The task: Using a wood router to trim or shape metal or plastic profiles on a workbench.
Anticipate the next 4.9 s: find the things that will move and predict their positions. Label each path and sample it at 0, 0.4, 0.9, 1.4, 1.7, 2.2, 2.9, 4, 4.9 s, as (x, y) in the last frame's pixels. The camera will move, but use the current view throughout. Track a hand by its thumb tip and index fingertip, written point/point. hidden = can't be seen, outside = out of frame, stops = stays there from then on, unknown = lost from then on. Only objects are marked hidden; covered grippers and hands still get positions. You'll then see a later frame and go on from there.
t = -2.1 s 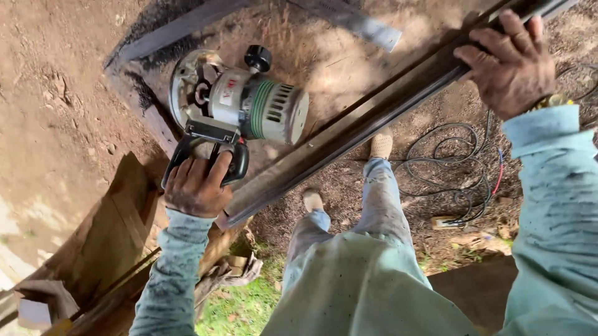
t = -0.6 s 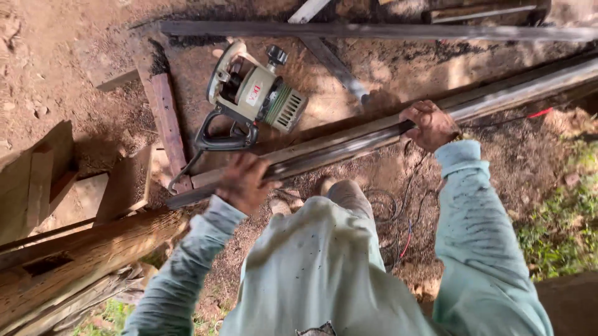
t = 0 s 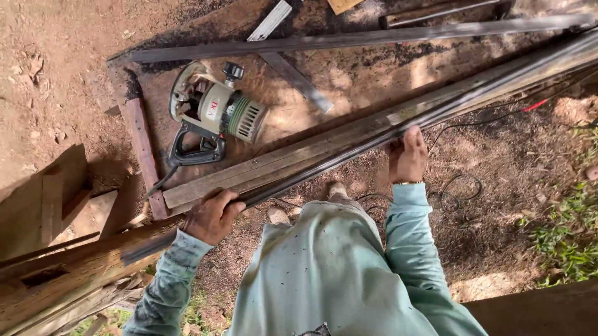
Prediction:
long dark grooved profile strip: (360, 148) (363, 161) (347, 165) (336, 170) (325, 168) (337, 185) (330, 203) (319, 192) (289, 169)
left hand: (240, 202)/(235, 196) (260, 223)/(254, 216) (289, 219)/(290, 200) (284, 216)/(282, 199) (285, 212)/(284, 193) (294, 207)/(287, 194) (292, 207)/(287, 196) (291, 215)/(289, 198) (279, 209)/(278, 195)
right hand: (415, 129)/(408, 127) (395, 145)/(397, 140) (342, 174)/(345, 157) (316, 188)/(322, 170) (301, 193)/(310, 175) (340, 193)/(323, 174) (411, 206)/(367, 206) (303, 204)/(302, 185) (301, 200)/(300, 175)

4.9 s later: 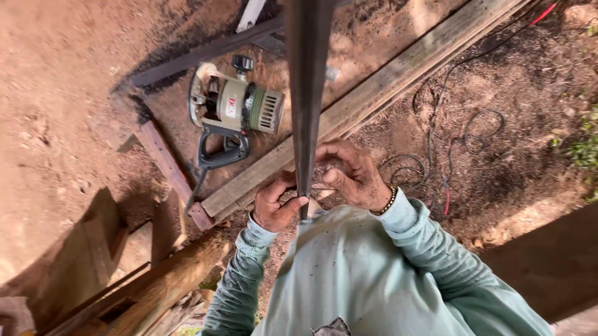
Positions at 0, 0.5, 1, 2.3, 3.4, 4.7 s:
long dark grooved profile strip: (305, 154) (278, 143) (281, 125) (346, 78) (323, 97) (364, 96)
left hand: (307, 198)/(302, 184) (310, 184)/(299, 172) (316, 173)/(294, 171) (328, 184)/(315, 172) (324, 186)/(306, 177) (303, 190)/(290, 171)
right hand: (328, 179)/(317, 156) (310, 195)/(301, 180) (311, 181)/(296, 173) (331, 165)/(323, 148) (327, 163)/(313, 154) (336, 133)/(345, 122)

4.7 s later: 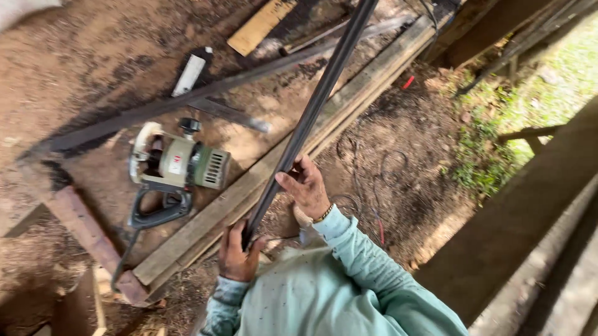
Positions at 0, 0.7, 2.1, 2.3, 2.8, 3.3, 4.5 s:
long dark grooved profile strip: (297, 145) (293, 137) (303, 139) (305, 142) (301, 141) (306, 139) (309, 142)
left hand: (258, 237)/(242, 221) (231, 204)/(220, 196) (238, 209)/(223, 206) (240, 210)/(226, 205) (241, 210)/(226, 206) (244, 216)/(228, 214) (276, 182)/(266, 176)
right hand: (281, 176)/(286, 167) (316, 117)/(313, 125) unknown

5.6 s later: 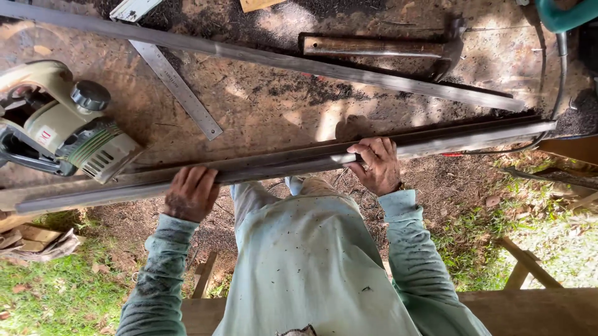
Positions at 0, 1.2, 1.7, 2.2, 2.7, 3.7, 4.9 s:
long dark grooved profile strip: (299, 164) (324, 175) (370, 190) (365, 185) (273, 185) (314, 186) (359, 225)
left hand: (219, 182)/(214, 169) (294, 190)/(291, 175) (307, 210)/(306, 194) (302, 218)/(301, 195) (300, 226)/(310, 219) (289, 220)/(285, 209) (300, 222)/(297, 216)
right hand: (346, 166)/(352, 149) (383, 180)/(400, 178) (373, 196)/(363, 191) (369, 222)/(362, 179) (302, 236)/(315, 196) (288, 225)/(285, 198) (363, 251)/(324, 220)

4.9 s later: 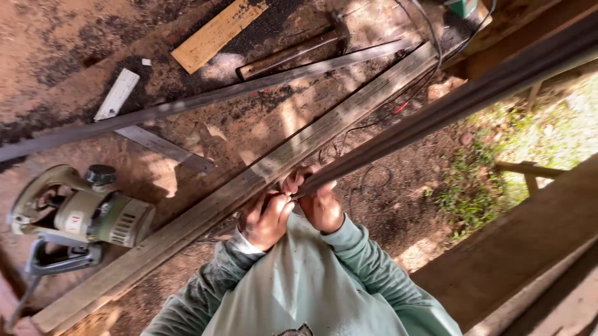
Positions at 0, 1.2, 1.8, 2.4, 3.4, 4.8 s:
long dark grooved profile strip: (327, 175) (308, 167) (299, 191) (294, 197) (299, 201) (306, 201)
left hand: (291, 205)/(285, 198) (247, 232)/(237, 222) (254, 227)/(247, 220) (254, 227)/(250, 223) (252, 233)/(244, 226) (254, 236)/(249, 232)
right hand: (334, 183)/(300, 183) (305, 167)/(301, 159) (316, 181)/(316, 165) (316, 189)/(318, 167) (326, 189)/(336, 167) (344, 180)/(353, 160)

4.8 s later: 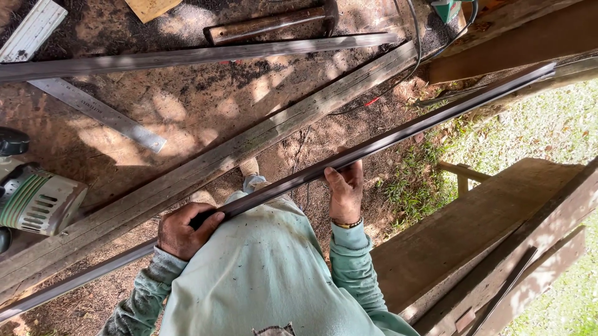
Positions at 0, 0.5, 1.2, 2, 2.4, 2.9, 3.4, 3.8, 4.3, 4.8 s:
long dark grooved profile strip: (285, 186) (282, 188) (285, 188) (289, 187) (288, 186) (286, 184) (278, 185) (273, 186) (281, 180) (276, 180)
left hand: (222, 217)/(215, 211) (223, 216)/(216, 209) (224, 218)/(218, 213) (230, 222)/(217, 217) (225, 219)/(217, 212) (220, 218)/(215, 213) (224, 220)/(215, 212) (222, 217)/(210, 205) (206, 225)/(196, 217) (205, 227)/(194, 207)
right hand: (328, 169)/(338, 150) (315, 180)/(325, 157) (310, 178)/(322, 156) (322, 170)/(321, 158) (320, 171)/(324, 155) (318, 174)/(323, 154) (313, 175)/(321, 152) (312, 177)/(321, 152) (320, 170)/(316, 155) (312, 166)/(311, 161)

